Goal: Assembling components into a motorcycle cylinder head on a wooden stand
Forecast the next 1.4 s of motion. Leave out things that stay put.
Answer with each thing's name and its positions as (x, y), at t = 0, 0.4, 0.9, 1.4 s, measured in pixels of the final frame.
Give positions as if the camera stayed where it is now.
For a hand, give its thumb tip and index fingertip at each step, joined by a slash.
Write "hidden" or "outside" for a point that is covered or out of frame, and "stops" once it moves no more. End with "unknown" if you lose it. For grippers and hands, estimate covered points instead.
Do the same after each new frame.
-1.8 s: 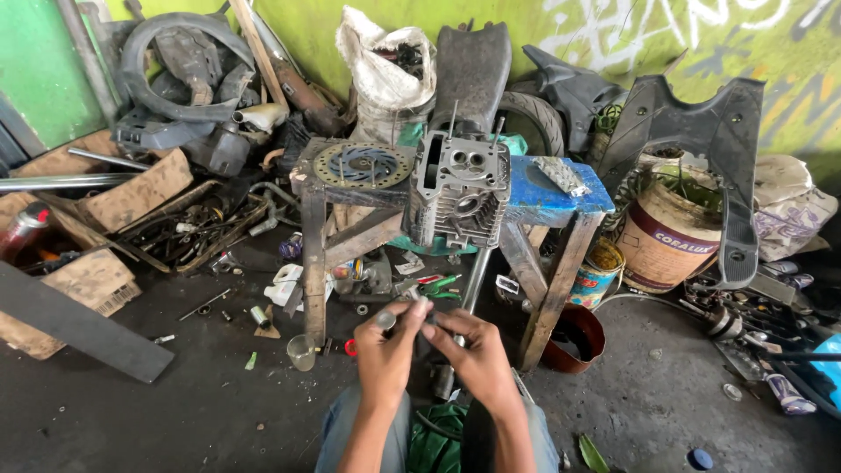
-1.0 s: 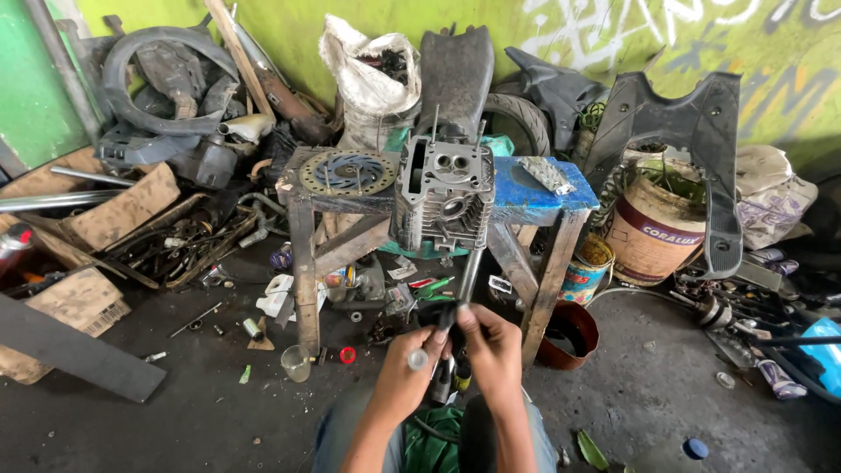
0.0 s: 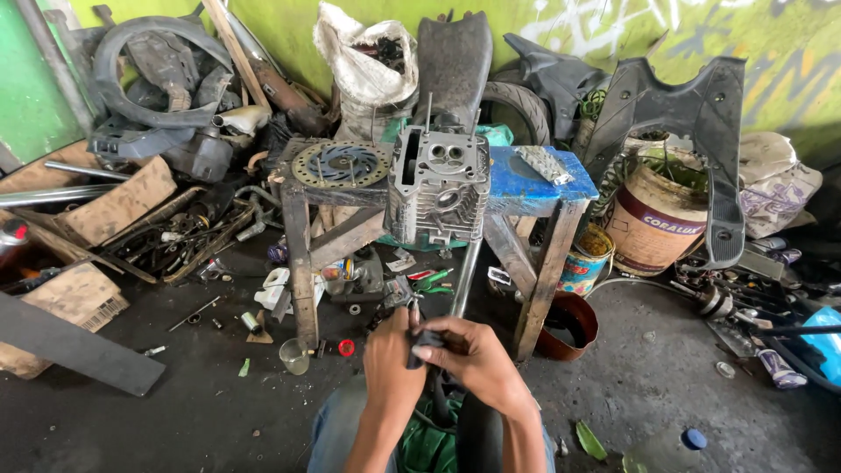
dark sandpaper sheet: (423, 344) (429, 324) (444, 310) (443, 308)
steel engine valve: (414, 310) (412, 319) (409, 329) (412, 330)
left hand: (421, 333)/(413, 332) (425, 330)/(433, 326) (439, 322)/(444, 337) (435, 320)/(444, 320)
right hand: (422, 353)/(416, 335) (448, 318)/(439, 307) (446, 310)/(443, 287) (453, 300)/(450, 285)

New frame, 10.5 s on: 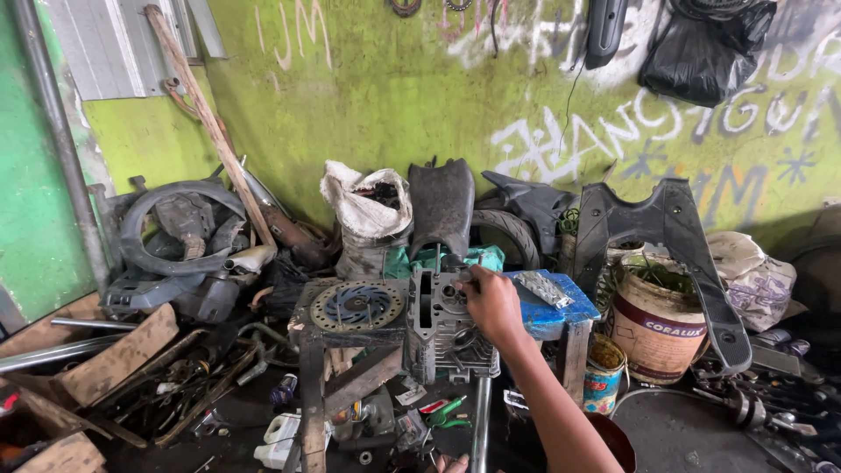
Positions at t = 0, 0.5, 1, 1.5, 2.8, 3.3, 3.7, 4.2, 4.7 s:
dark sandpaper sheet: (463, 279) (462, 289) (517, 299) (485, 472) (471, 472) outside outside outside outside
right hand: (458, 285)/(468, 285) (447, 298)/(460, 274) (507, 304)/(509, 291) (502, 458)/(496, 469) (477, 461)/(466, 458) outside/(501, 464) outside/(491, 459) outside outside/(494, 469)

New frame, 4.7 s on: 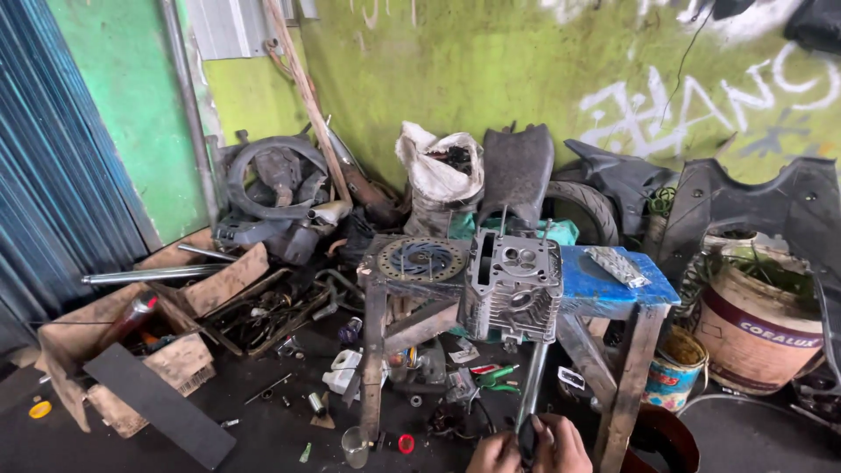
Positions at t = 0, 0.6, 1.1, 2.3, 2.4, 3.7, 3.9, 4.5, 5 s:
dark sandpaper sheet: (528, 438) (531, 440) (531, 436) (549, 440) (554, 445) (487, 461) (498, 455) (536, 432) (507, 446)
steel engine valve: hidden hidden hidden hidden hidden (468, 404) (451, 385) (496, 397) hidden
left hand: (518, 446)/(523, 452) (521, 455)/(526, 459) (516, 442)/(528, 442) (532, 458)/(537, 456) (536, 457)/(537, 469) (464, 397)/(473, 393) (453, 388)/(465, 389) (494, 411)/(502, 407) (508, 426)/(500, 403)
right hand: (545, 430)/(539, 422) (546, 430)/(544, 424) (544, 432)/(542, 417) (566, 428)/(555, 425) (576, 431)/(556, 428) (479, 451)/(489, 450) (498, 438)/(499, 441) (548, 435)/(549, 415) (508, 441)/(513, 417)

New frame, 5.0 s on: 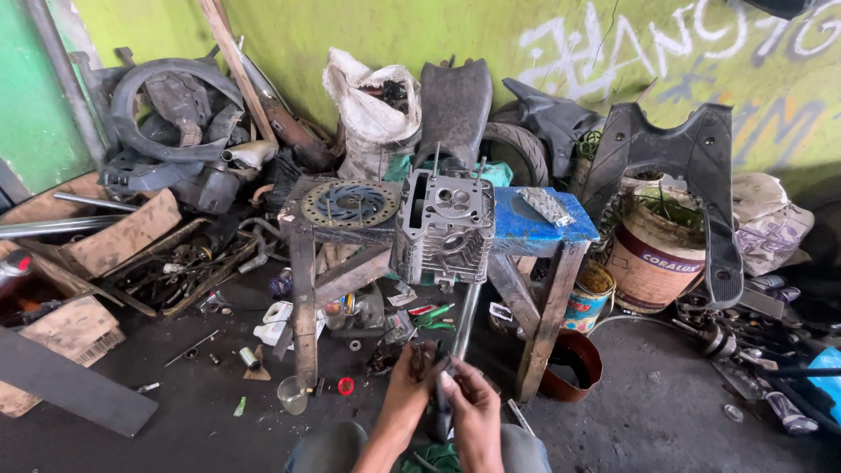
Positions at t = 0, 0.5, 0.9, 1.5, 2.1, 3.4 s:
dark sandpaper sheet: (442, 388) (448, 385) (453, 388) (472, 392) (478, 371) (436, 374)
steel engine valve: hidden hidden hidden (448, 377) hidden (448, 334)
left hand: (442, 369)/(434, 348) (450, 371)/(453, 373) (458, 381)/(461, 379) (461, 395)/(460, 377) (462, 400)/(466, 388) (434, 382)/(430, 374)
right hand: (442, 384)/(446, 360) (455, 377)/(443, 368) (462, 378)/(452, 375) (492, 370)/(470, 372) (489, 369)/(494, 354) (446, 369)/(435, 366)

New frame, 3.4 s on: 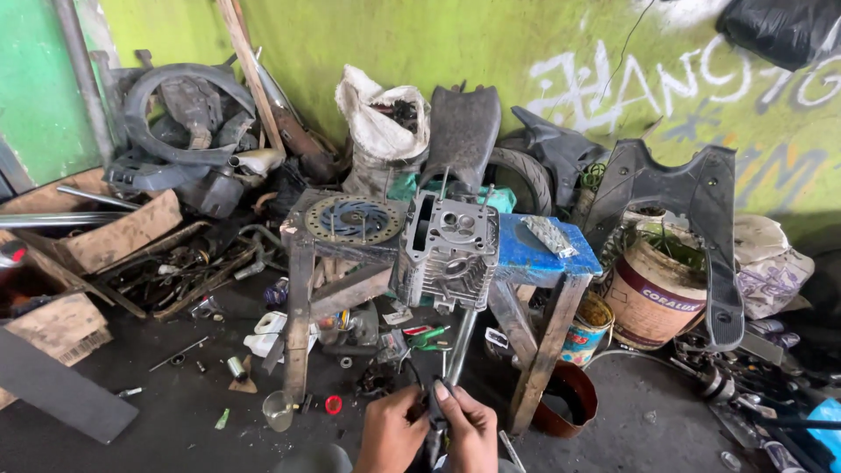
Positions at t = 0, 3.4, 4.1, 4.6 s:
dark sandpaper sheet: (431, 401) (443, 340) (443, 383) (432, 354)
steel engine valve: (444, 360) (472, 200) stops
right hand: (441, 396)/(429, 393) (458, 346)/(465, 314) (450, 412)/(453, 390) (444, 361)/(437, 364)

